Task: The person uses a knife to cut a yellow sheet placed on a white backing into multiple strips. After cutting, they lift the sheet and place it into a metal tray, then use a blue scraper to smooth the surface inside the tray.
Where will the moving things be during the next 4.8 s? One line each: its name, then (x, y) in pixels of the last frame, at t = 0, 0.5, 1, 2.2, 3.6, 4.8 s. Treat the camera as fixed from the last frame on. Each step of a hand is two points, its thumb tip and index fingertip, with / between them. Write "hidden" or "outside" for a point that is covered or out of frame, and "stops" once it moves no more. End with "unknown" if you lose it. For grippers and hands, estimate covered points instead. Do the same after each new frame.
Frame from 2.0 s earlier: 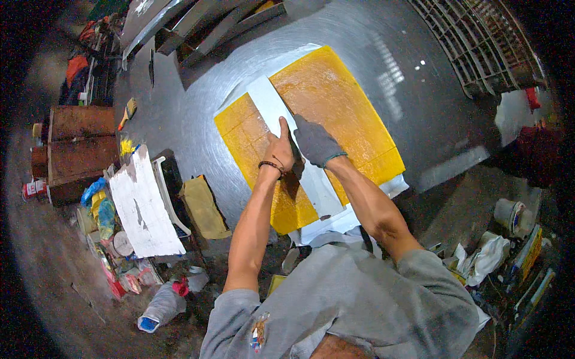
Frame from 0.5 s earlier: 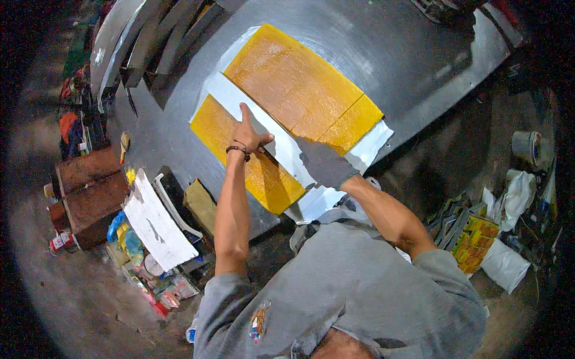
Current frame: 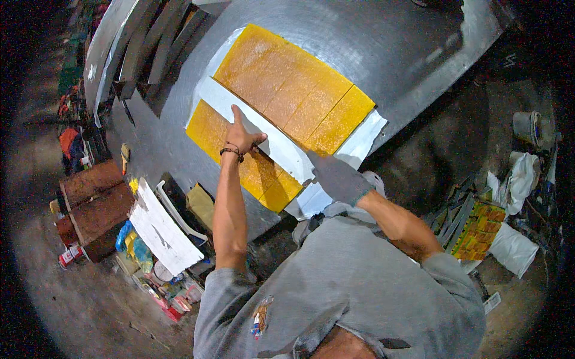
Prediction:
long knife with black handle: (298, 146) (326, 172) (324, 166) (359, 158) (341, 101) (348, 104)
long white straightedge: (255, 128) (257, 131) (257, 128) (260, 125) (278, 99) (287, 91)
left hand: (262, 136)/(229, 104) (264, 137)/(229, 105) (263, 136)/(229, 104) (268, 131)/(233, 101) (290, 90)/(250, 84) (299, 89)/(256, 74)
right hand: (317, 172)/(312, 156) (338, 193)/(333, 173) (339, 191)/(334, 172) (366, 204)/(375, 192) (341, 146)/(346, 146) (344, 145)/(349, 144)

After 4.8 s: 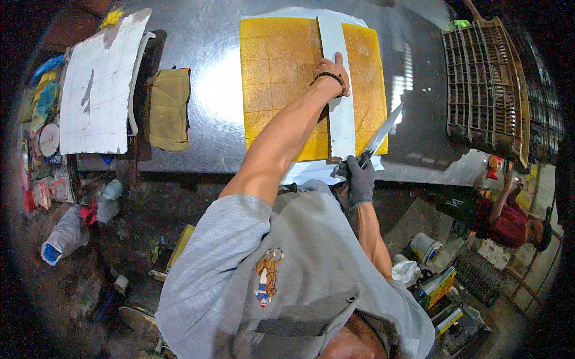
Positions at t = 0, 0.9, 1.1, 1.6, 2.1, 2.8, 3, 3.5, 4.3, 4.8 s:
long knife with black handle: (379, 138) (365, 70) (348, 54) (344, 48) (345, 46) (343, 56) (343, 58) (348, 82) (345, 113) (345, 122)
long white straightedge: (339, 86) (329, 85) (327, 85) (325, 85) (322, 86) (320, 86) (318, 85) (318, 85) (313, 85) (312, 84)
left hand: (349, 95)/(333, 54) (332, 98)/(327, 55) (331, 102)/(325, 57) (326, 104)/(321, 57) (322, 103)/(320, 56) (311, 86)/(318, 53) (312, 86)/(318, 53) (318, 98)/(320, 51) (315, 97)/(313, 49) (314, 95)/(314, 47)
right hand: (350, 158)/(352, 160) (361, 109)/(366, 96) (348, 82)/(355, 68) (342, 70)/(346, 58) (344, 68)/(345, 60) (343, 81)/(344, 72) (342, 82)/(342, 74) (347, 106)/(349, 97) (343, 136)/(347, 124) (344, 149)/(347, 134)

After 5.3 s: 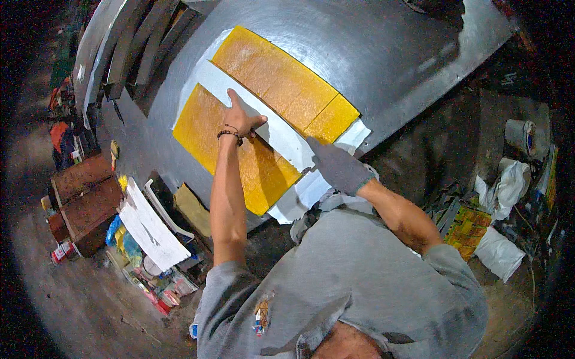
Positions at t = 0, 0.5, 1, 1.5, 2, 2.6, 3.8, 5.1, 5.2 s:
long knife with black handle: (301, 135) (326, 159) (331, 164) (332, 160) (331, 160) (321, 114) (345, 85) stops
long white straightedge: (253, 115) (257, 116) (257, 115) (256, 115) (256, 115) (260, 111) (278, 86) (282, 80) (285, 80)
left hand: (264, 119)/(226, 91) (263, 120)/(225, 90) (262, 119)/(225, 89) (261, 118)/(224, 90) (261, 117)/(224, 89) (268, 105)/(228, 86) (289, 77)/(247, 70) (295, 75)/(251, 64) (291, 77)/(251, 62)
right hand: (318, 161)/(314, 141) (337, 183)/(334, 162) (343, 187)/(338, 167) (346, 189)/(340, 168) (345, 186)/(340, 166) (337, 160)/(344, 153) (342, 136)/(349, 133) stops

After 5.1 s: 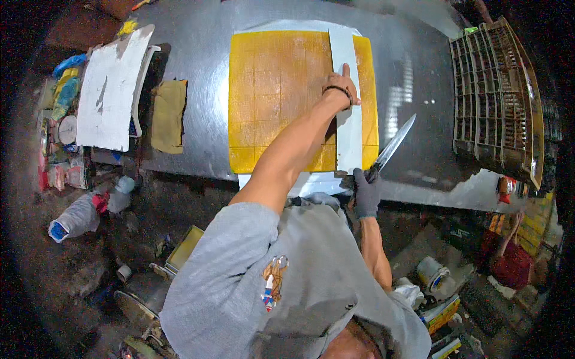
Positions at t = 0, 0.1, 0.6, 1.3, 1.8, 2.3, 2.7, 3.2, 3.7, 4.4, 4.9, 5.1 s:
long knife with black handle: (391, 149) (390, 149) (387, 147) (410, 150) (362, 67) (358, 49) (372, 51) (373, 48) (364, 58) (353, 62) (352, 56) (355, 69)
long white straightedge: (347, 98) (348, 99) (347, 100) (335, 101) (327, 102) (337, 99) (346, 100) (345, 99) (338, 99) (336, 99) (334, 99) (331, 101)
left hand: (359, 104)/(341, 66) (354, 103)/(342, 65) (351, 105)/(342, 65) (341, 104)/(334, 65) (330, 106)/(324, 69) (340, 113)/(333, 69) (352, 113)/(343, 70) (353, 112)/(342, 71) (343, 113)/(334, 72) (336, 113)/(331, 72) (335, 113)/(332, 71) (332, 113)/(327, 74)
right hand: (358, 170)/(359, 173) (357, 171)/(360, 172) (354, 172)/(358, 173) (382, 169)/(386, 171) (358, 103)/(367, 90) (353, 86)/(356, 76) (359, 89)/(362, 76) (359, 88)/(364, 75) (363, 84)/(367, 74) (350, 84)/(354, 74) (351, 79)/(354, 70) (353, 89)/(356, 80)

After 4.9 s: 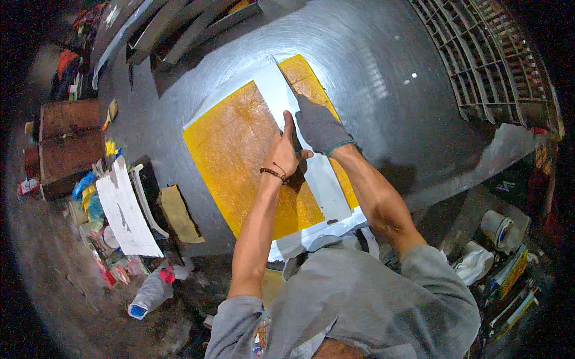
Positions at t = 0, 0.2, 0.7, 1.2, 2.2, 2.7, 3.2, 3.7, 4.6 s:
long knife with black handle: (291, 90) (300, 104) (304, 108) (318, 138) (343, 185) (354, 217) (359, 225) (353, 214) (368, 229)
long white straightedge: (302, 142) (301, 143) (302, 143) (300, 144) (293, 142) (292, 143) (292, 142) (294, 142) (241, 176)
left hand: (310, 155)/(285, 113) (308, 155)/(284, 116) (304, 143)/(284, 113) (305, 152)/(279, 111) (302, 147)/(275, 108) (288, 140)/(270, 103) (289, 140)/(270, 104) (293, 140)/(271, 103) (242, 170)/(222, 142)
right hand: (302, 118)/(304, 102) (308, 130)/(309, 113) (312, 142)/(312, 123) (323, 165)/(325, 148) (341, 212)/(342, 193) (349, 236)/(350, 216) (353, 245)/(354, 226) (348, 232)/(350, 211) (364, 257)/(372, 240)

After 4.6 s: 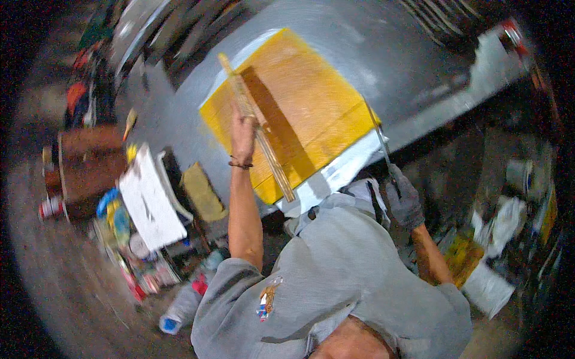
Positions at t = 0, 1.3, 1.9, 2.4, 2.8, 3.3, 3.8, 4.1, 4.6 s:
long knife with black handle: (382, 144) (194, 185) stops
long white straightedge: (255, 126) (185, 190) stops
left hand: (254, 117)/(235, 101) (239, 154)/(229, 146) (227, 160)/(219, 152) (211, 166)/(205, 157) (194, 179)/(185, 173) (202, 216)/(192, 210) (206, 218)/(197, 212) (208, 201)/(197, 192) (216, 212)/(206, 204)
right hand: (390, 187)/(392, 166) (332, 130)/(335, 114) (336, 75)/(334, 60) (311, 94)/(311, 76) (290, 84)/(287, 68) (297, 74)/(292, 72) (318, 86)/(316, 86) (294, 84)/(280, 76) (293, 86)/(279, 77)

